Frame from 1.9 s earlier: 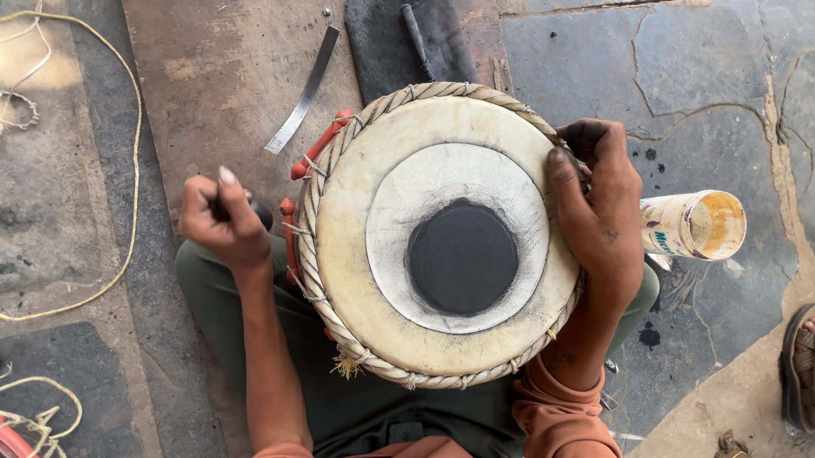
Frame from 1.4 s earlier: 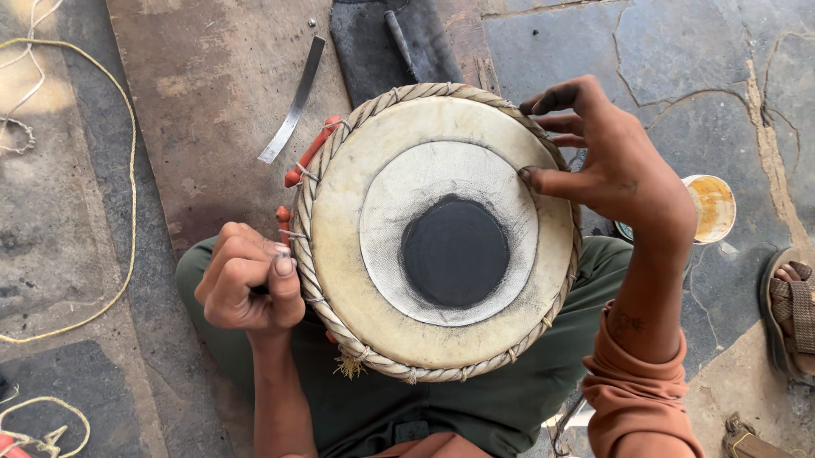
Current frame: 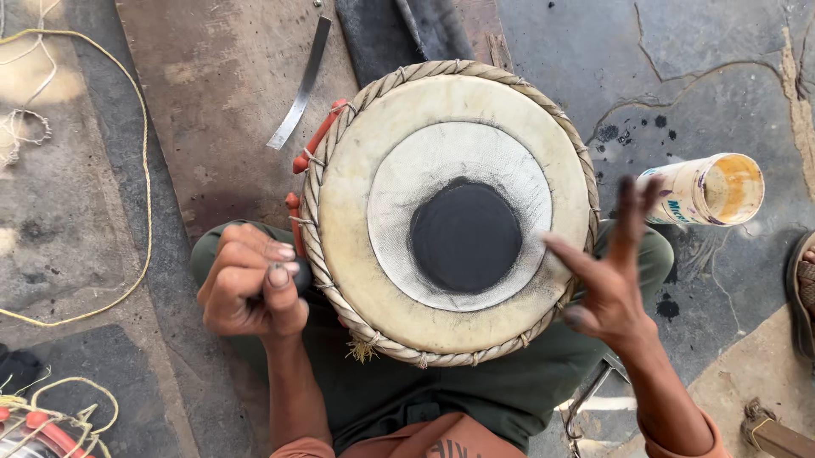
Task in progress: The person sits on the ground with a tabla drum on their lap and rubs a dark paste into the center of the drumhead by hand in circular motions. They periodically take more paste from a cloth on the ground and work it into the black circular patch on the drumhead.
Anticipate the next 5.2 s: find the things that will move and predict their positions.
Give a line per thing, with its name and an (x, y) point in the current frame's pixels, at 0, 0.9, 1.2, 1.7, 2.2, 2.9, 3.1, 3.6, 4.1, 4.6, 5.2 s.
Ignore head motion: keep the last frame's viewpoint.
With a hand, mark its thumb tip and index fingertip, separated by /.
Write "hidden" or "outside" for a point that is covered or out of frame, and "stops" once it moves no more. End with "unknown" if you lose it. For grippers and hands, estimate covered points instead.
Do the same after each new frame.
tabla drum with black center patch: (448, 214) (448, 214) (448, 214) (452, 211) (450, 215) (454, 212) (458, 214) (466, 203) (482, 183) (479, 191) (483, 173)
smooth black polishing stone: (293, 275) (499, 270) (579, 268) (523, 276) hidden hidden hidden hidden hidden hidden hidden
left hand: (282, 269)/(277, 284) (345, 349)/(323, 240) (398, 279)/(380, 254) (423, 332)/(423, 293) (384, 329)/(343, 297) (400, 325)/(354, 290) (419, 330)/(356, 291) (417, 315)/(386, 260) (431, 319)/(394, 273) (424, 298)/(367, 277) (423, 284)/(382, 295)
right hand: (579, 320)/(570, 239) (406, 312)/(402, 271) (515, 252)/(566, 192) (500, 260)/(503, 232) (431, 235)/(434, 220) (440, 244)/(439, 224) (456, 178)/(459, 154) (491, 146)/(498, 116) (449, 223)/(447, 192) (445, 163)/(452, 125) (465, 160)/(481, 132)

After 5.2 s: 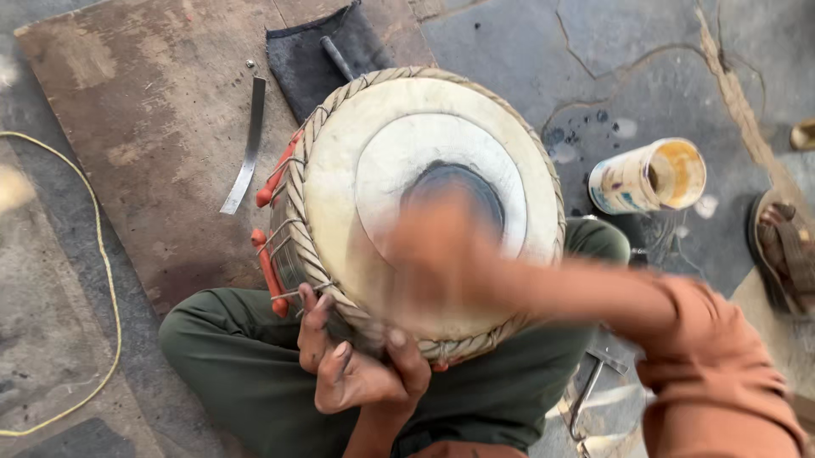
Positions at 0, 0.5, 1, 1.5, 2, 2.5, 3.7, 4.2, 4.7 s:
tabla drum with black center patch: (424, 214) (420, 228) (423, 220) (411, 236) (386, 261) (396, 281) (397, 281) (393, 266) (405, 243)
smooth black polishing stone: hidden hidden hidden hidden (553, 390) (513, 413) (439, 425) stops
left hand: (386, 331)/(343, 354) (389, 350)/(358, 357) (390, 341)/(329, 354) (344, 379)/(291, 405) (294, 249)/(200, 204) (355, 228)/(302, 159) (375, 265)/(288, 178) (377, 231)/(325, 150) (527, 368)/(548, 265)
right hand: (407, 201)/(417, 173) (450, 200)/(464, 176) (423, 137)/(439, 119) (403, 227)/(416, 203) (605, 359)/(570, 358) outside/(499, 417) (602, 451)/(613, 364) (538, 291)/(531, 218) (566, 160)/(561, 133)

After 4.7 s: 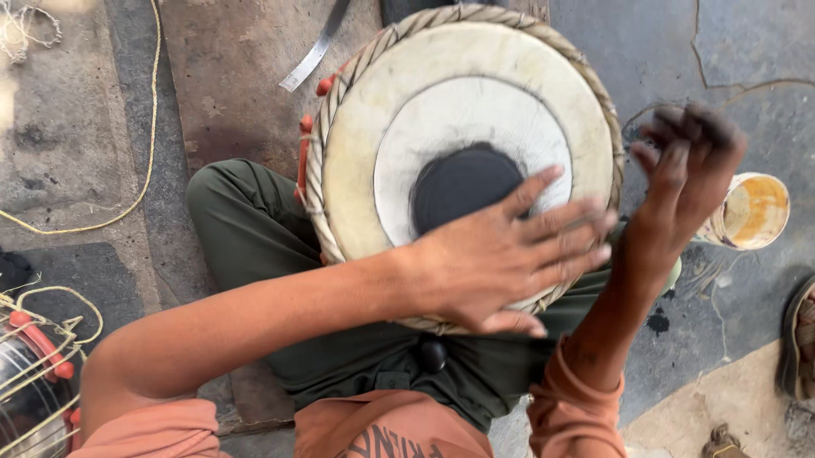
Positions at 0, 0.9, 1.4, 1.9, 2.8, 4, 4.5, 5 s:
tabla drum with black center patch: (463, 170) (459, 174) (460, 170) (459, 167) (458, 165) (456, 164) (454, 168) (446, 168)
smooth black polishing stone: (432, 354) (432, 354) (427, 362) (518, 412) (386, 164) hidden hidden hidden
left hand: (542, 331)/(604, 239) (502, 441)/(536, 401) (420, 387)/(410, 351) (513, 415)/(529, 377) (465, 154)/(412, 177) (494, 118)/(485, 122) (561, 218)/(551, 223) unknown
right hand: (674, 134)/(675, 107) (609, 123)/(584, 71) (612, 118)/(587, 66) (613, 111)/(591, 69) (608, 113)/(581, 63) (614, 118)/(601, 79) (611, 120)/(599, 75) (611, 124)/(596, 75)

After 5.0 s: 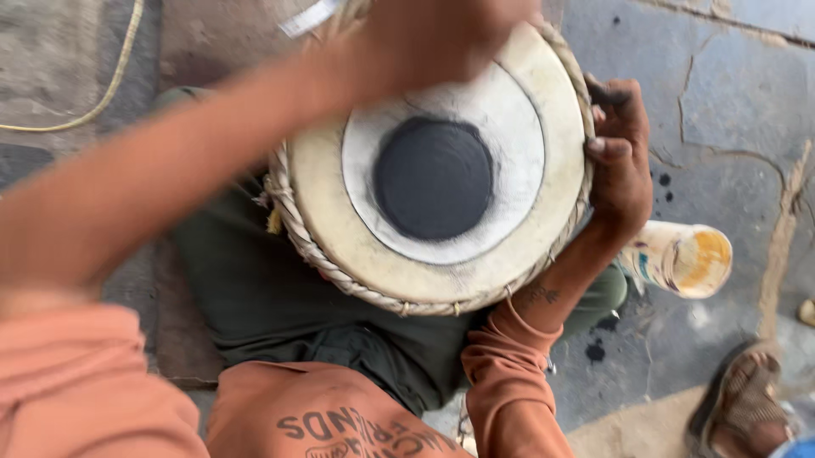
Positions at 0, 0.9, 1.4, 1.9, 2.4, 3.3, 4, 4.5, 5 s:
tabla drum with black center patch: (433, 153) (437, 141) (437, 144) (438, 143) (438, 142) (426, 138) stops
right hand: (597, 144)/(594, 95) (601, 146)/(602, 98) (599, 145)/(601, 96) (600, 147)/(606, 95) (598, 153)/(606, 111) (582, 152)/(583, 95) (600, 128)/(559, 71) (610, 106)/(564, 47) (599, 128)/(560, 75)

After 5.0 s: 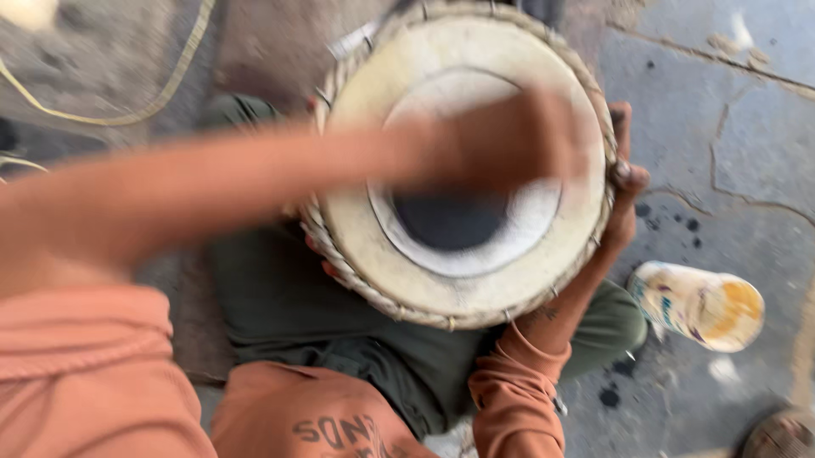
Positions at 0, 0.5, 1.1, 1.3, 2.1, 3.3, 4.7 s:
tabla drum with black center patch: (461, 168) (456, 165) (442, 159) (462, 165) (472, 163) stops
smooth black polishing stone: hidden hidden hidden (342, 324) (342, 324) (343, 325) (459, 332)
right hand: (629, 171)/(593, 117) (634, 164)/(598, 119) (628, 168)/(609, 121) (605, 216)/(645, 176) (613, 199)/(666, 198) (683, 146)/(679, 109) (610, 434)/(567, 359)

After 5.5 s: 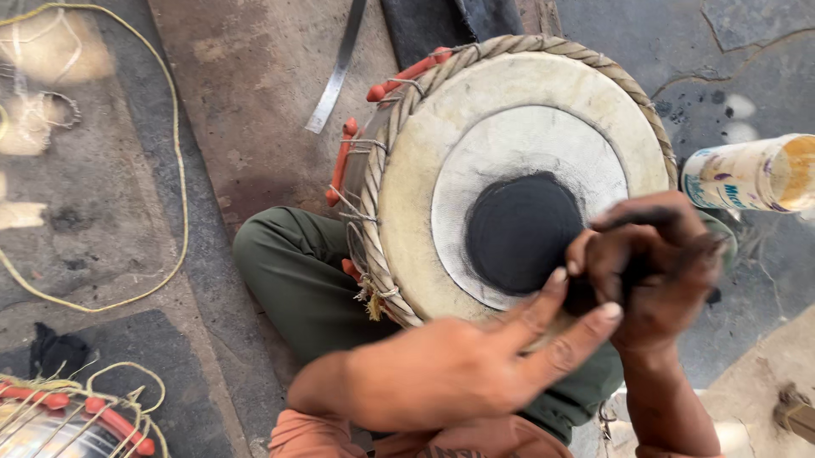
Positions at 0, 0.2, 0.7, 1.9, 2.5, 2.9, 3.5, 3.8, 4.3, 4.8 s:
tabla drum with black center patch: (516, 191) (516, 191) (516, 201) (529, 213) (526, 219) (528, 215) (532, 218) (533, 217) (538, 212) (531, 215)
smooth black polishing stone: (590, 289) (602, 246) (526, 137) (529, 327) (522, 343) (508, 340) (486, 335) (488, 341) (633, 137) (530, 361)
left hand: (521, 351)/(597, 297) (455, 222)/(508, 169) (461, 149)/(462, 77) (470, 176)/(460, 67) (466, 176)/(446, 81) (470, 175)/(444, 87) (463, 162)/(449, 90) (465, 159)/(442, 86) (464, 161)/(431, 91) (458, 168)/(411, 101)
right hand: (748, 247)/(621, 224) (703, 210)/(576, 182) (459, 288)/(457, 216) (488, 413)/(482, 326) (465, 430)/(461, 337) (472, 404)/(465, 310) (464, 427)/(452, 321) (447, 441)/(440, 331) (540, 307)/(532, 227) outside/(489, 360)

